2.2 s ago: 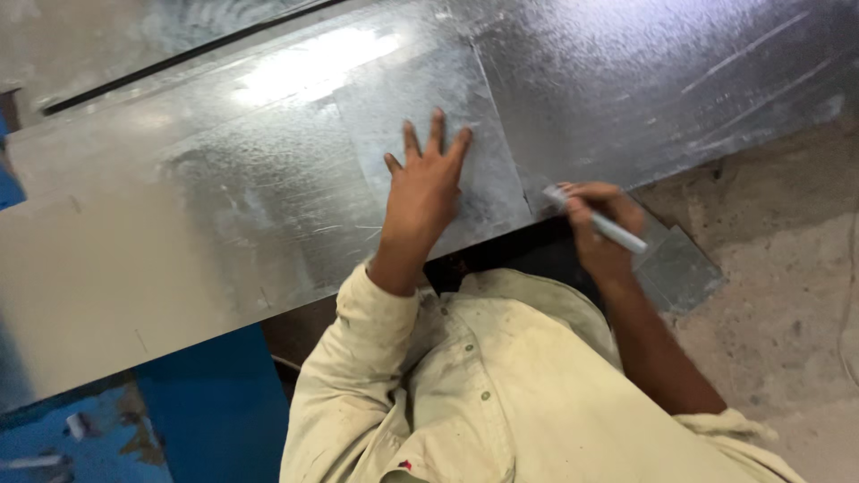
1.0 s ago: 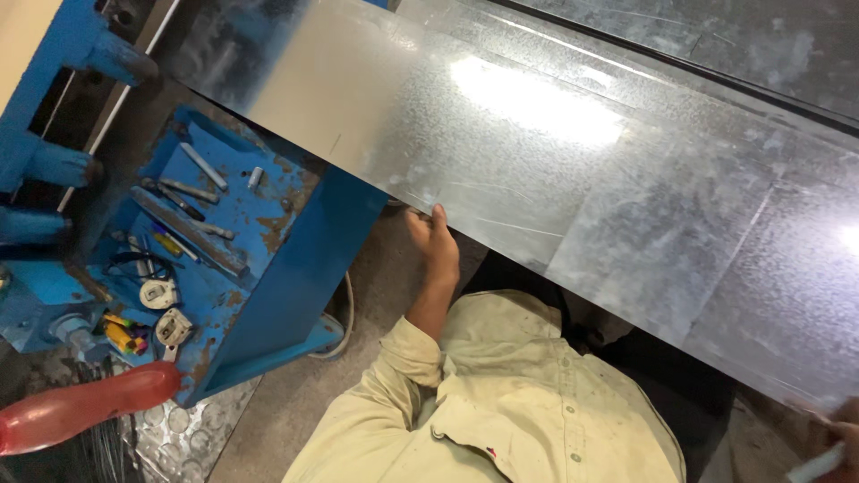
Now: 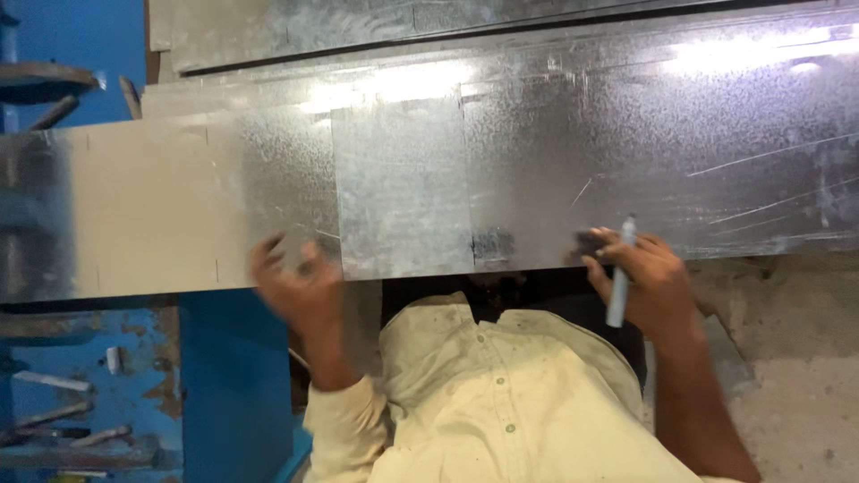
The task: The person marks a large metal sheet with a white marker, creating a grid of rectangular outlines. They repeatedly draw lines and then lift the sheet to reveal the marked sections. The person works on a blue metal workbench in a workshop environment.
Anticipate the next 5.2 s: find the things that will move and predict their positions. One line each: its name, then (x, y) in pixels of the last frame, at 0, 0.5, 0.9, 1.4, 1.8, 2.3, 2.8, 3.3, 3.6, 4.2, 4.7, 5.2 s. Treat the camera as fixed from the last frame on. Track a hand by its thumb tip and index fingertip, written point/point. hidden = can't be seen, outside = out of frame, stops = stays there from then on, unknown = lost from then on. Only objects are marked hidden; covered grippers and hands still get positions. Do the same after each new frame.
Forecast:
white marker pen: (623, 272) (581, 256) (599, 264) (572, 252) (614, 264) (618, 267) (617, 262) (616, 261) (617, 264) (621, 259) (638, 259) (635, 267)
small rectangular metal template: (403, 188) (481, 169) (555, 180) (525, 167) (524, 161) (517, 168) (518, 163) (516, 165) (519, 164) (518, 163) (523, 162) (533, 159)
long galvanized metal sheet: (436, 185) (420, 178) stops
left hand: (309, 252)/(276, 243) (467, 217)/(419, 187) (478, 292)/(459, 228) (476, 287)/(457, 221) (472, 274)/(456, 221) (472, 272)/(455, 220) (473, 270)/(450, 217) (472, 271)/(456, 223) (475, 270)/(456, 222) (477, 269)/(455, 220) (473, 268)/(448, 218) (470, 266)/(455, 219)
right hand: (588, 259)/(602, 253) (543, 275)/(556, 225) (568, 280)/(571, 238) (537, 277)/(545, 229) (573, 269)/(589, 235) (576, 265)/(594, 245) (573, 260)/(594, 240) (573, 260)/(593, 239) (574, 259)/(596, 242) (577, 258)/(598, 240) (594, 260)/(611, 235) (604, 257)/(610, 245)

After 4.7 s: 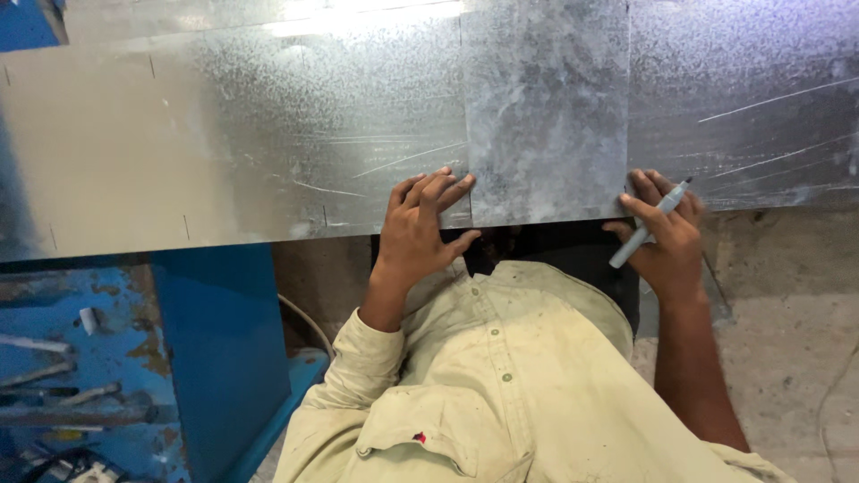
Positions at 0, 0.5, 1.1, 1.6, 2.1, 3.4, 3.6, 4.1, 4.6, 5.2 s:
white marker pen: (651, 224) (647, 232) (646, 231) (649, 229) (650, 229) (654, 222) (652, 221) (770, 147) (686, 40) (675, 46)
small rectangular metal template: (548, 113) (554, 111) (555, 110) (546, 111) (549, 112) (555, 108) (552, 109) (590, 94) (567, 106) (568, 100)
left hand: (478, 230)/(455, 176) (475, 228)/(462, 177) (474, 225)/(457, 175) (471, 227)/(450, 175) (474, 225)/(452, 179) (476, 222)/(453, 172) (475, 221)/(452, 172) (519, 197)/(502, 120) (544, 171)/(578, 93) (541, 163)/(578, 93)
right hand: (604, 225)/(625, 198) (614, 222)/(623, 209) (613, 218)/(620, 209) (613, 217)/(622, 208) (615, 216)/(623, 212) (615, 214)/(626, 204) (613, 213)/(623, 203) (765, 115)/(725, 111) (657, 12)/(664, 34) (657, 20)/(666, 43)

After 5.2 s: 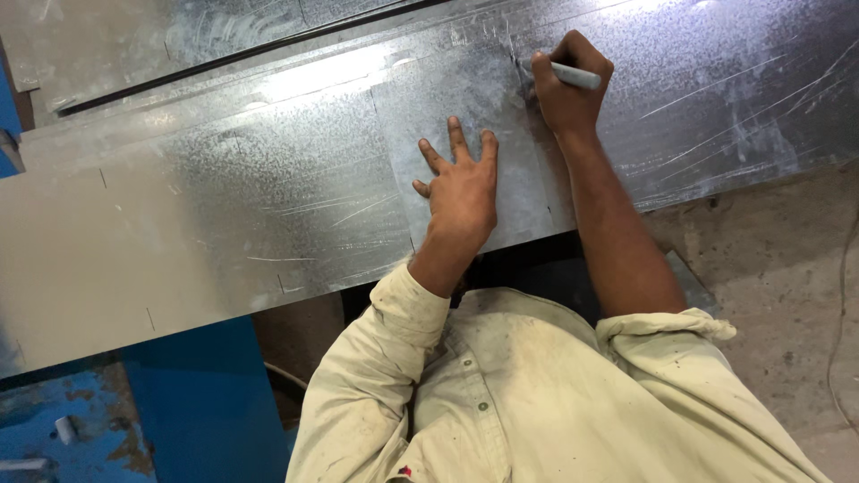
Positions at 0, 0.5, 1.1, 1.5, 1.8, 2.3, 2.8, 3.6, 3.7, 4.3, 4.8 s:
white marker pen: (564, 72) (566, 69) (552, 79) (585, 79) (618, 216) (606, 227) (622, 223) (660, 212) (664, 211) (506, 294) (479, 310)
small rectangular metal template: (464, 153) (463, 155) (462, 153) (463, 154) (463, 147) (466, 149) (462, 144) (383, 195) (383, 195) (383, 195) (303, 212)
long galvanized metal sheet: (416, 172) (416, 172) (416, 172) (416, 172) (416, 172) (416, 172) (416, 172) (273, 206) (289, 197) (298, 199) (303, 198)
left hand: (467, 203)/(486, 132) (472, 205)/(485, 134) (475, 204)/(487, 132) (480, 202)/(492, 133) (476, 205)/(490, 132) (473, 206)/(492, 131) (476, 208)/(487, 140) (292, 292)/(297, 298) (258, 306)/(263, 312) (202, 304)/(171, 310) (340, 206)/(280, 197)
right hand: (541, 52)/(555, 71) (539, 47)/(548, 58) (529, 55)/(539, 65) (565, 62)/(566, 64) (586, 186)/(595, 188) (576, 200)/(586, 205) (596, 194)/(604, 189) (622, 167)/(642, 166) (621, 183)/(641, 184) (471, 294)/(487, 279) (447, 309)/(459, 292)

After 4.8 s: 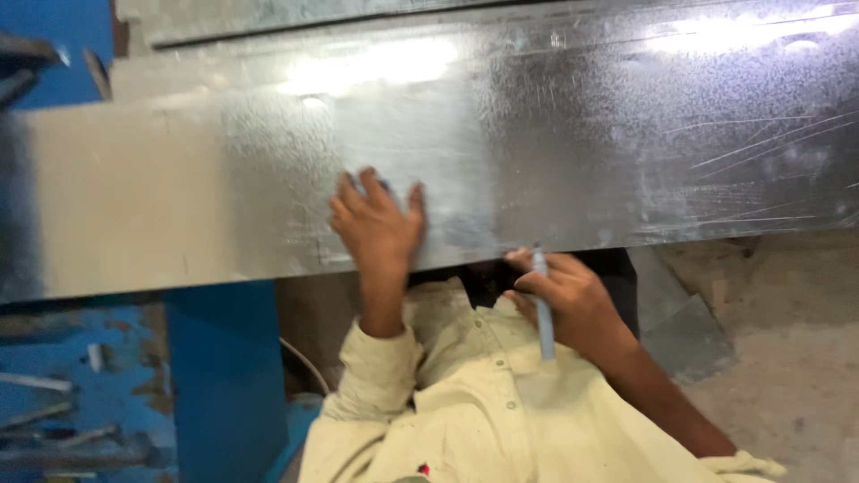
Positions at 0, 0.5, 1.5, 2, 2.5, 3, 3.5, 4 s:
white marker pen: (542, 303) (559, 268) (526, 252) (561, 248) (583, 252) stops
small rectangular metal template: (416, 174) (518, 165) (495, 148) (496, 153) stops
left hand: (420, 187)/(367, 168) (468, 276)/(456, 207) (448, 259)/(423, 190) stops
right hand: (510, 297)/(526, 282) (536, 272)/(546, 232) (496, 257)/(517, 224) (528, 254)/(551, 220) (558, 243)/(568, 223) (559, 245)/(567, 225) (557, 243)/(566, 223) (556, 246)/(567, 233)

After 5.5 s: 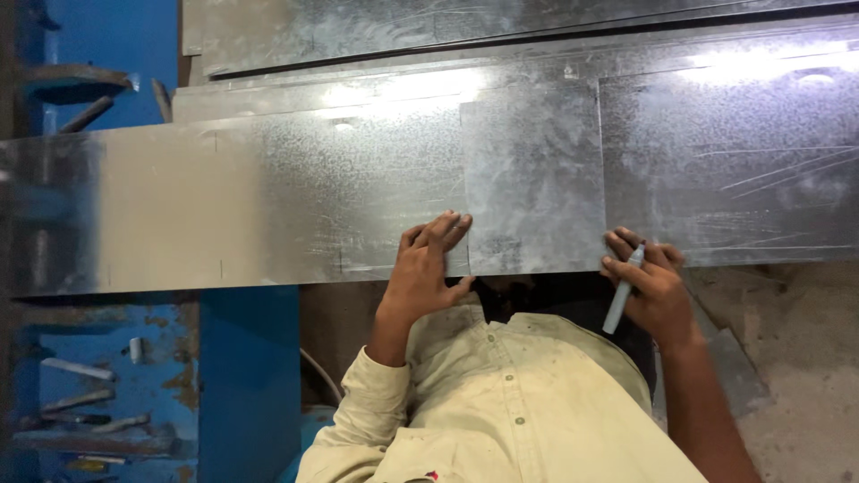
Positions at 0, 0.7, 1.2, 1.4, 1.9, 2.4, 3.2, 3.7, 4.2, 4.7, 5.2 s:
white marker pen: (624, 288) (622, 276) (672, 102) (661, 101) (648, 100) (653, 107) (631, 128) (634, 128) (643, 104) (649, 119) (649, 124)
small rectangular metal template: (534, 178) (528, 175) (555, 198) (554, 191) (565, 198) (558, 191) (558, 191) (558, 191) (551, 192) (552, 187) (557, 184)
left hand: (471, 277)/(456, 213) (470, 273)/(450, 206) (541, 219)/(550, 133) (544, 195)/(565, 128) (549, 208)/(570, 135) (548, 211)/(568, 134) (546, 213)/(568, 139) (537, 219)/(564, 141) (540, 222)/(565, 143) (545, 221)/(570, 146) (546, 225)/(572, 147)
right hand: (607, 272)/(604, 260) (602, 265)/(605, 251) (644, 87)/(651, 86) (622, 81)/(632, 98) (614, 83)/(625, 100) (621, 87)/(627, 97) (620, 109)/(626, 110) (619, 108)/(623, 114) (623, 89)/(628, 101) (633, 95)/(632, 105) (637, 102)/(637, 113)

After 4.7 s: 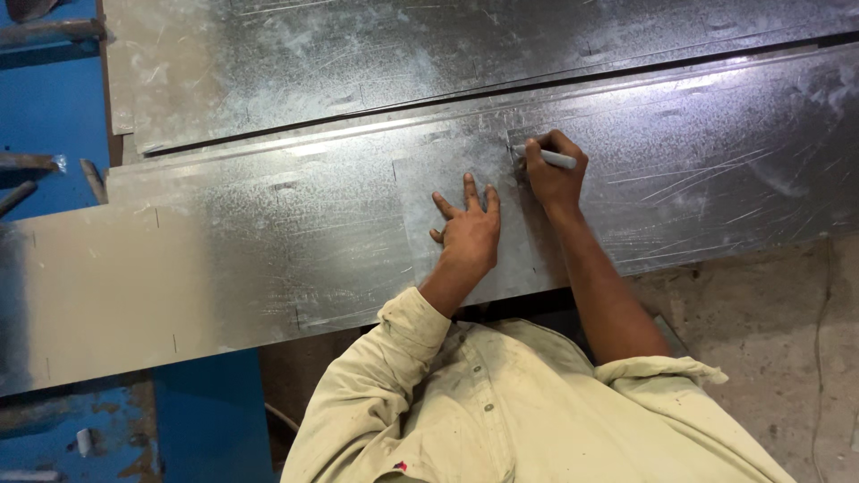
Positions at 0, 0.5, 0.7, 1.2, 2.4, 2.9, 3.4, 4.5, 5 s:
white marker pen: (548, 157) (549, 161) (592, 203) (589, 294) hidden (642, 278) (581, 288) (550, 280) (536, 290)
small rectangular metal template: (466, 219) (468, 215) (476, 209) (509, 179) (436, 198) (436, 198) (436, 198) (459, 185) (452, 187)
long galvanized metal sheet: (429, 233) (429, 233) (429, 233) (429, 233) (353, 233) (420, 225) (402, 210) (375, 219) (375, 219)
left hand: (480, 253)/(490, 186) (481, 256)/(491, 186) (485, 255)/(491, 194) (501, 254)/(485, 219) (378, 304)/(390, 309) (336, 320)/(346, 330) (277, 321)/(251, 325) (446, 314)/(418, 254) (441, 303)/(416, 253)
right hand: (531, 139)/(533, 147) (535, 145)/(538, 153) (563, 188)/(562, 185) (565, 273)/(573, 268) unknown

